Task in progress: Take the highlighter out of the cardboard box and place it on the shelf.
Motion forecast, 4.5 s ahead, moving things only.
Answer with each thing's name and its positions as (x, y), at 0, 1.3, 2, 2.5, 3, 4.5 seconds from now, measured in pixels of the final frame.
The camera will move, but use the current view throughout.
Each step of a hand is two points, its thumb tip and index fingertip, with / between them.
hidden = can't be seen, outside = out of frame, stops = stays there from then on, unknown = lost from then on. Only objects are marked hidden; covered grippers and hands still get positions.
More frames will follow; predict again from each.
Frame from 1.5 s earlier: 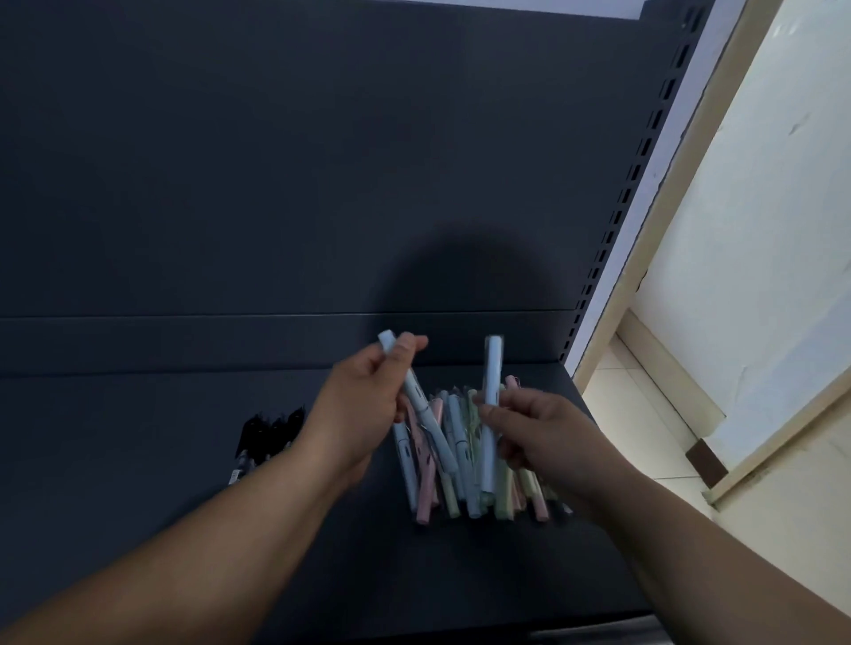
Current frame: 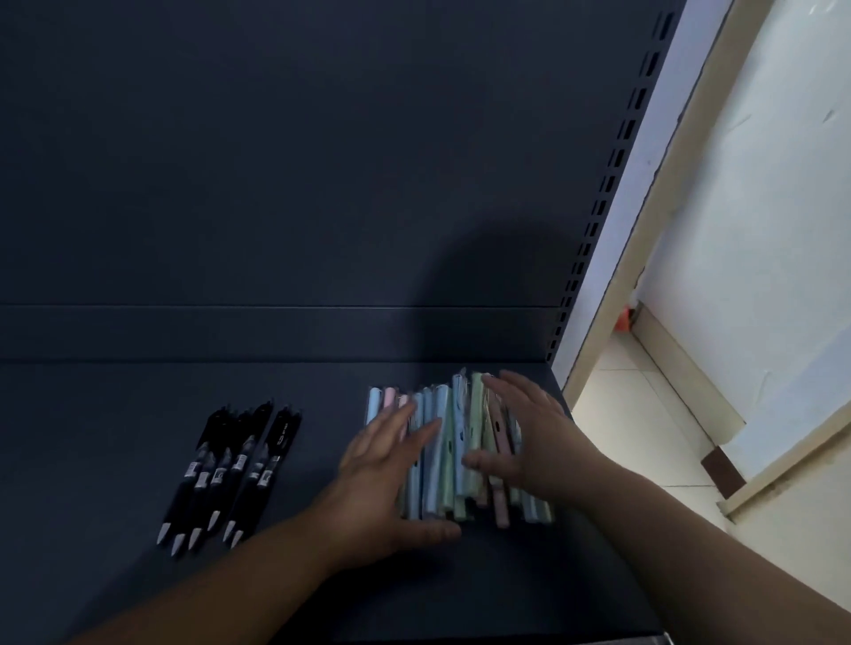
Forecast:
left hand: (460, 531)/(443, 412) outside unknown
right hand: (457, 463)/(480, 367) outside outside unknown

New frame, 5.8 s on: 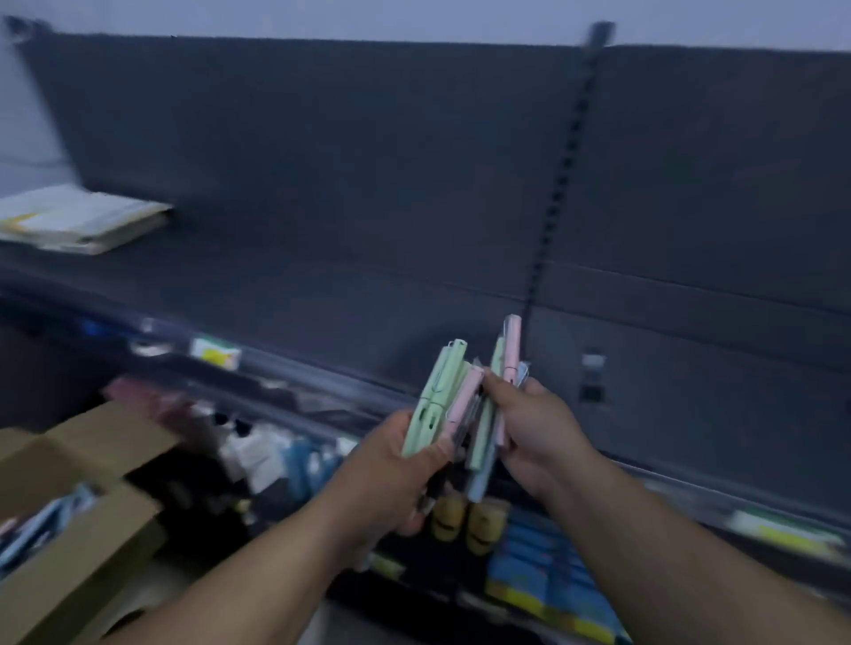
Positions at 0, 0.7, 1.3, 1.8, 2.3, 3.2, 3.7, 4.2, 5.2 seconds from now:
bunch of green and pink highlighters: (433, 410) outside outside outside outside outside outside outside outside
bunch of pink, green and blue highlighters: (496, 403) outside outside outside outside outside outside outside hidden
left hand: (447, 436)/(449, 432) outside outside outside outside outside outside outside outside
right hand: (479, 371)/(476, 377) outside outside outside outside outside outside outside outside

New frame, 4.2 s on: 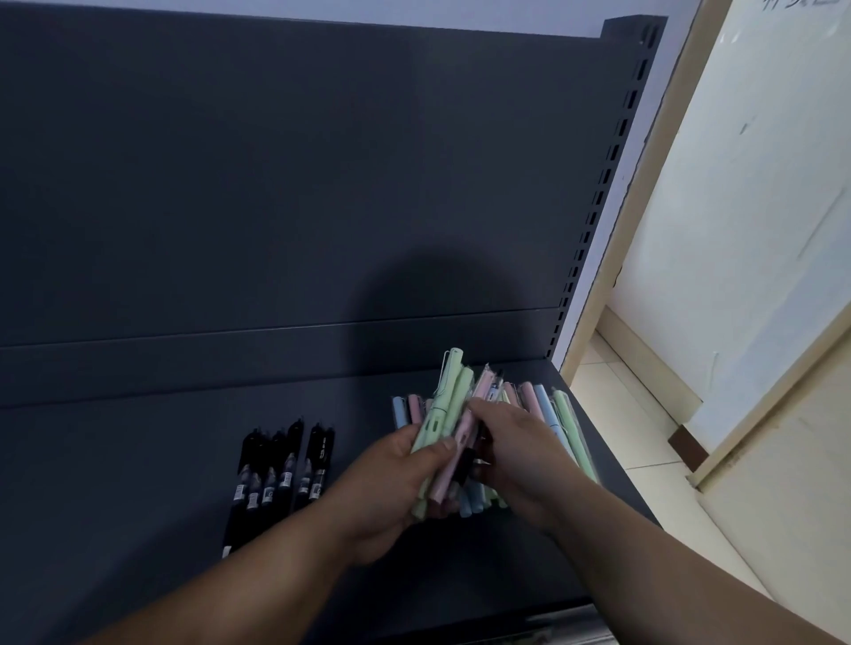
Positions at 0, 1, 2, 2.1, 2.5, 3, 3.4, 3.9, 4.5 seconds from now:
bunch of green and pink highlighters: (444, 428) (408, 423) (418, 452) (418, 452) (418, 452) hidden hidden hidden hidden
clear pen with black grip: (475, 432) (511, 406) (496, 406) (464, 404) (314, 450) outside outside outside outside
left hand: (457, 440)/(469, 437) (405, 435)/(411, 424) (428, 459)/(424, 422) (408, 460)/(406, 426) (181, 524)/(177, 490) outside outside outside unknown
right hand: (463, 399)/(449, 421) (483, 392)/(502, 412) (471, 370)/(487, 410) (440, 369)/(437, 407) (288, 401)/(284, 445) outside/(23, 539) outside outside outside

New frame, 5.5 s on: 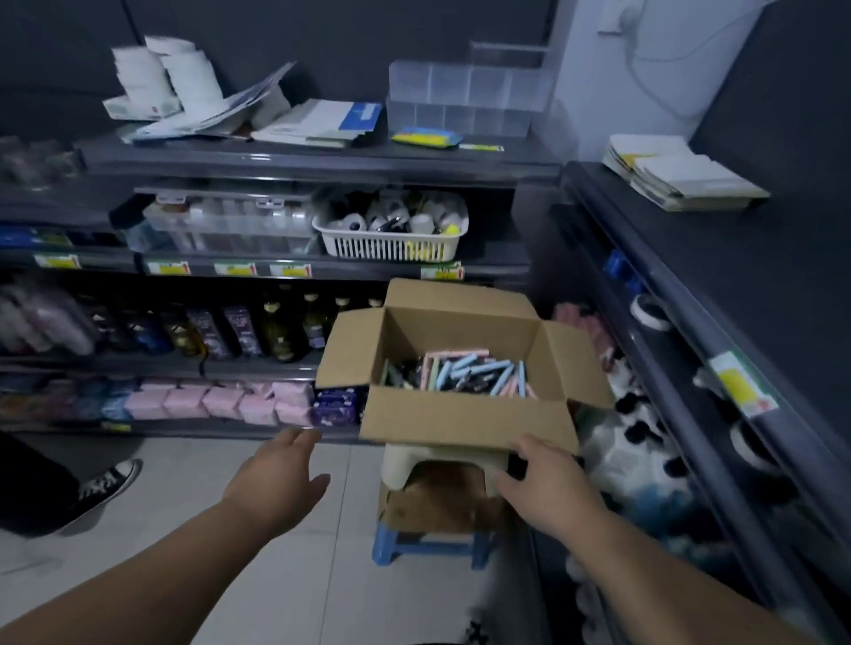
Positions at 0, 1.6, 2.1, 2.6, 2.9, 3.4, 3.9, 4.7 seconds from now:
pair of blue and green highlighters: hidden (410, 363) (419, 367) (414, 369) (420, 370) (426, 364) (446, 336) hidden
light blue highlighter: hidden hidden (496, 364) (492, 361) (492, 355) (502, 348) (556, 306) hidden
light blue highlighter: hidden (445, 382) (473, 391) (471, 388) (471, 387) (489, 379) (528, 343) hidden
left hand: (334, 467)/(323, 422) (429, 358)/(417, 373) (425, 355)/(429, 359) (435, 365)/(426, 374) (437, 365)/(421, 370) (432, 358)/(438, 357) (456, 329)/(459, 333) unknown
right hand: (490, 464)/(507, 436) (433, 368)/(442, 374) (470, 368)/(468, 373) (461, 364)/(468, 373) (464, 364)/(465, 373) (482, 354)/(483, 359) (527, 315)/(527, 320) unknown

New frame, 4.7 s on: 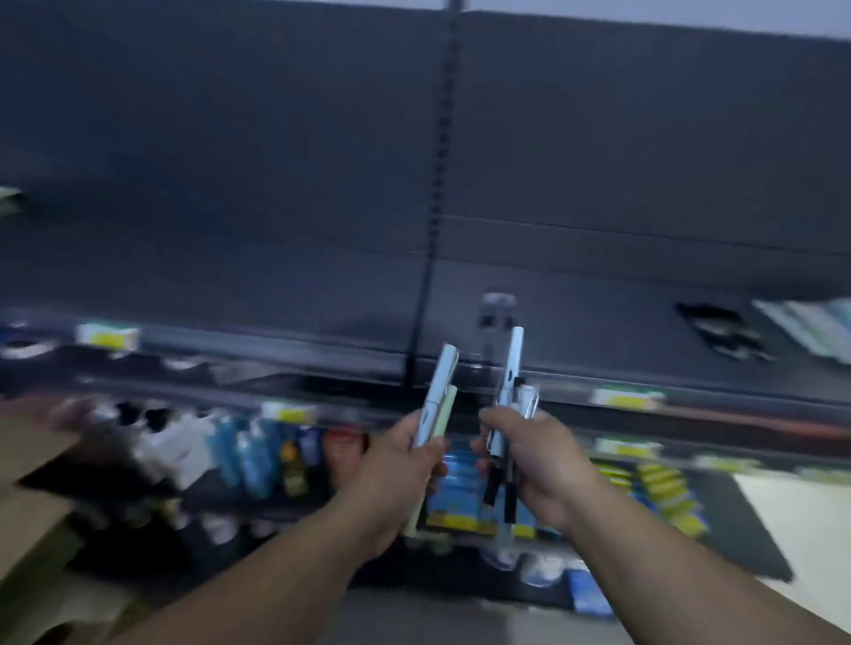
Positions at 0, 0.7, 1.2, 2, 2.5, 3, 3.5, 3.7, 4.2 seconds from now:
pair of blue and green highlighters: (431, 428) (822, 365) outside outside outside outside hidden hidden hidden
light blue highlighter: (507, 388) outside outside outside outside outside outside outside outside
light blue highlighter: (516, 465) outside outside outside outside outside outside outside outside
clear pen with black grip: (497, 459) outside outside outside outside outside outside outside outside
clear pen with black grip: (512, 465) outside outside outside outside outside outside outside outside
left hand: (442, 435)/(453, 415) (825, 374)/(846, 376) outside outside/(845, 312) outside/(847, 299) outside outside outside outside
right hand: (475, 415)/(483, 425) (834, 364)/(836, 371) outside outside outside outside outside outside outside

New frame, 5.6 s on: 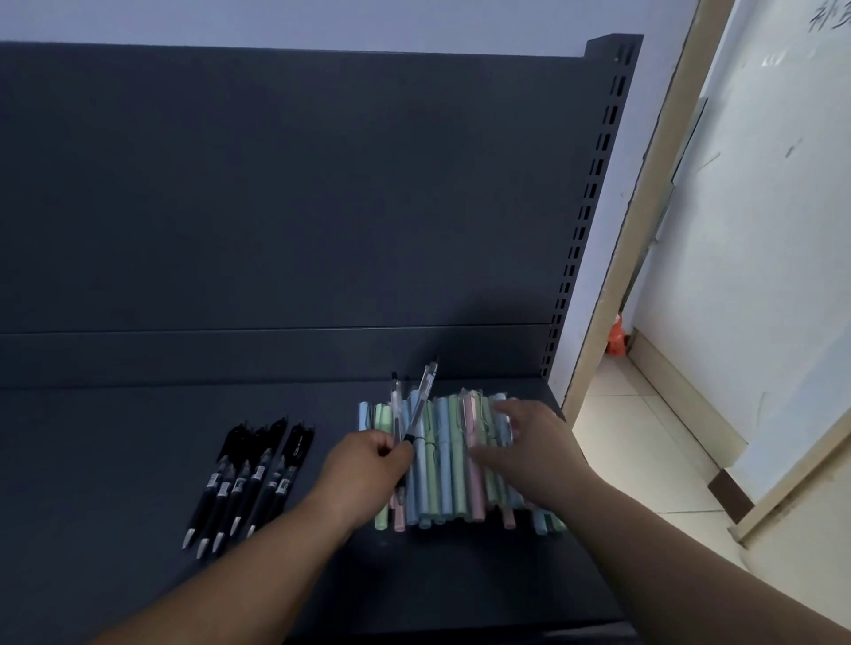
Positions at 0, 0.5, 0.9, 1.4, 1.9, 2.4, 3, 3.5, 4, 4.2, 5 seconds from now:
clear pen with black grip: (398, 436) (399, 424) (128, 441) outside outside outside outside hidden hidden hidden hidden
clear pen with black grip: (412, 426) (416, 412) (210, 427) outside outside outside outside hidden hidden hidden hidden
left hand: (406, 438)/(398, 468) (402, 449)/(413, 449) (135, 446)/(142, 428) outside outside outside unknown
right hand: (472, 439)/(493, 396) (405, 393)/(401, 403) (202, 403)/(200, 415) outside outside outside outside unknown

